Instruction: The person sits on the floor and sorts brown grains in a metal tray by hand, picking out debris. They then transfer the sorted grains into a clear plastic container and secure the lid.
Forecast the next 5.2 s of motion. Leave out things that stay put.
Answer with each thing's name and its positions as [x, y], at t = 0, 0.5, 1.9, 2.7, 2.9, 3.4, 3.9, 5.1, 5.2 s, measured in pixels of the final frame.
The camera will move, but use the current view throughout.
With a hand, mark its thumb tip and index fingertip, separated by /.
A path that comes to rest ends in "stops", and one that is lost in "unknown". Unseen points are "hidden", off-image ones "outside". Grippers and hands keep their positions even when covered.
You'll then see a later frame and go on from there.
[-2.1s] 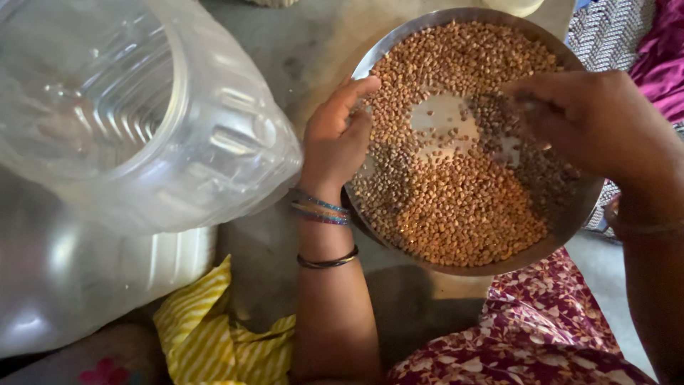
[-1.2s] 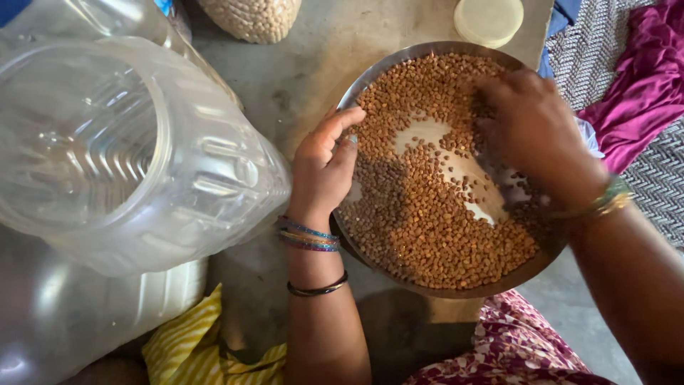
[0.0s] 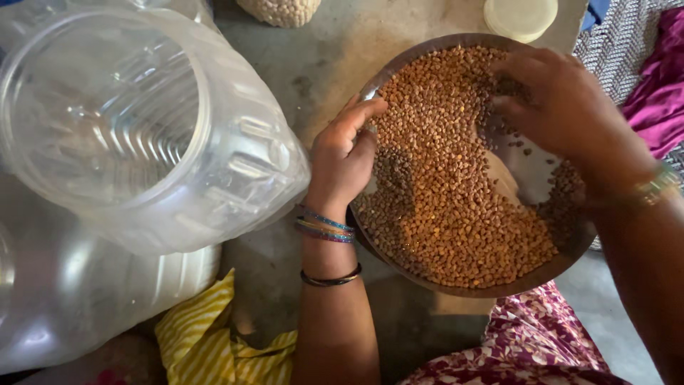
round metal tray: [474, 165] [481, 164] [481, 157] [479, 161] [484, 159] [482, 162] [485, 163] [484, 157] [487, 157]
brown grains: [460, 173] [468, 173] [463, 170] [465, 186] [476, 174] [474, 164] [474, 164] [477, 153] [478, 153]
left hand: [367, 131]/[380, 102] [370, 132]/[381, 102] [364, 126]/[380, 99] [361, 123]/[381, 94] [367, 118]/[386, 91] [364, 122]/[387, 95] [367, 121]/[390, 93] [372, 106]/[392, 81] [373, 104]/[393, 78]
right hand: [491, 100]/[493, 64] [486, 190]/[476, 182] [496, 153]/[455, 151] [498, 156]/[471, 144] [507, 246]/[472, 227] [571, 226]/[539, 214] [522, 218]/[487, 194] [468, 202]/[433, 182] [481, 163]/[461, 151]

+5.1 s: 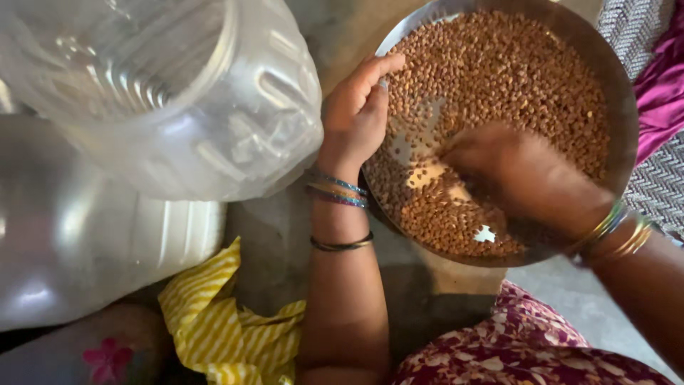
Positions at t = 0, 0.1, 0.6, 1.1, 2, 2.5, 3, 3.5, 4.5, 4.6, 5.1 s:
round metal tray: [499, 128] [502, 128] [512, 126] [516, 126] [517, 125] [513, 128] [516, 131] [514, 132] [504, 135] [507, 131] [507, 130]
brown grains: [492, 126] [493, 126] [501, 124] [506, 124] [510, 120] [505, 124] [504, 134] [505, 129] [502, 130] [507, 124] [497, 137]
right hand: [484, 177]/[446, 159] [496, 135]/[475, 125] [529, 196]/[522, 183] [523, 256]/[499, 238] [487, 192]/[483, 188] [485, 161]/[473, 149] [599, 163]/[558, 147] [455, 212]/[427, 191] [465, 86]/[477, 30] [440, 128]/[444, 74] [564, 132]/[551, 112]

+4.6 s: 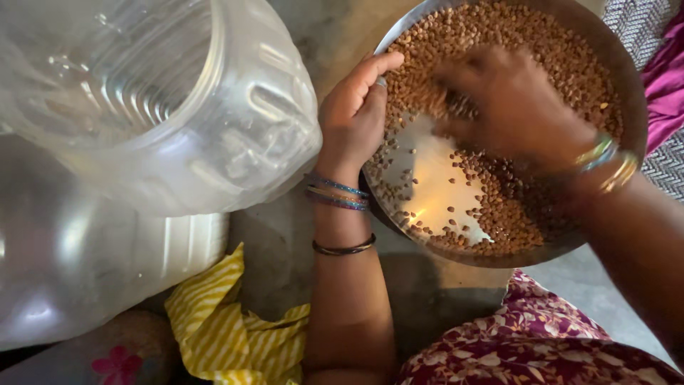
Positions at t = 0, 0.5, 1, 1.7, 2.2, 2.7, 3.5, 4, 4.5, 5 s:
brown grains: [504, 120] [495, 133] [496, 130] [488, 137] [491, 139] [478, 145] [481, 136] [488, 132] [491, 122] [490, 119]
right hand: [437, 126]/[439, 71] [562, 126]/[549, 106] [545, 168]/[522, 143] [567, 92]/[576, 56] [495, 185]/[461, 159] [553, 157]/[529, 117] [588, 185]/[546, 171] [490, 234]/[445, 187] [432, 236]/[401, 210] [481, 123]/[476, 65]

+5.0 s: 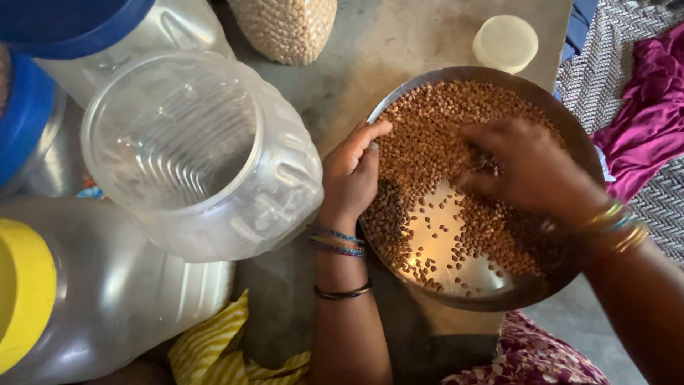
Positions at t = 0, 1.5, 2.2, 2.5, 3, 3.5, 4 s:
brown grains: [471, 173] [474, 184] [474, 181] [472, 191] stops
left hand: [374, 145]/[386, 123] [375, 146]/[387, 126] [368, 131]/[382, 119] stops
right hand: [463, 177]/[457, 128] [486, 260]/[457, 240] [442, 244]/[411, 228] [479, 151]/[475, 139] [444, 221]/[420, 204] [394, 239]/[366, 196] [493, 291]/[449, 269]

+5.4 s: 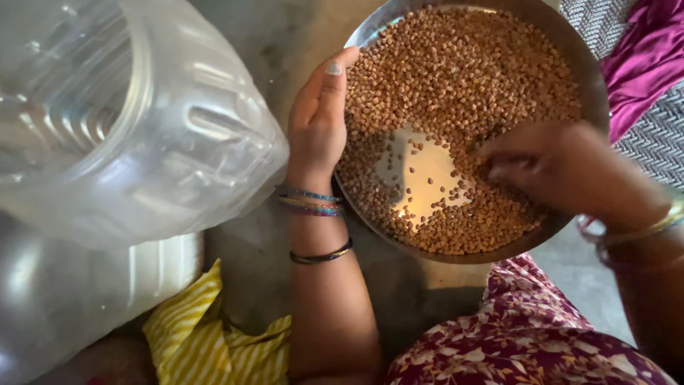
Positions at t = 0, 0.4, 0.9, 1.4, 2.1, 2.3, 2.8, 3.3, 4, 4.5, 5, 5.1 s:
brown grains: [464, 126] [468, 122] [463, 120] [463, 121] [461, 117] [461, 119] [459, 113] [458, 127] [463, 126] [462, 123] [458, 125] [454, 121]
right hand: [496, 162]/[487, 149] [518, 131]/[508, 121] [516, 176]/[513, 166] [517, 221]/[494, 210] [507, 249]/[453, 241] [448, 237]/[410, 215] [453, 135]/[440, 98] [528, 116]/[506, 96] [540, 212]/[514, 204] [488, 160]/[472, 152] [439, 183]/[419, 168] [445, 116]/[425, 93]

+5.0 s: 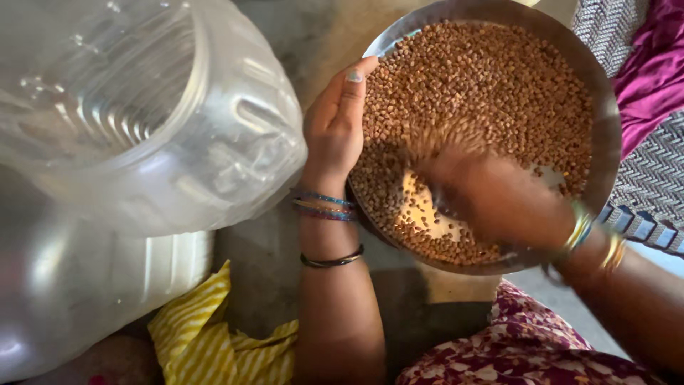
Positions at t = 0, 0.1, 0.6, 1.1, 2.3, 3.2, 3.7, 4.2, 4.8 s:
left hand: [355, 73]/[371, 58] [355, 75]/[371, 59] [360, 78]/[376, 64] [362, 71]/[377, 55] [362, 67]/[379, 53] [364, 70]/[379, 55] [362, 70]/[378, 56] [368, 67]/[381, 53] [362, 65]/[378, 51]
right hand: [451, 194]/[431, 178] [461, 128]/[442, 105] [420, 212]/[405, 200] [541, 137]/[523, 127] [560, 147]/[548, 132] [512, 110]/[493, 83] [495, 156]/[485, 147] [550, 139]/[542, 118] [573, 139]/[567, 123]

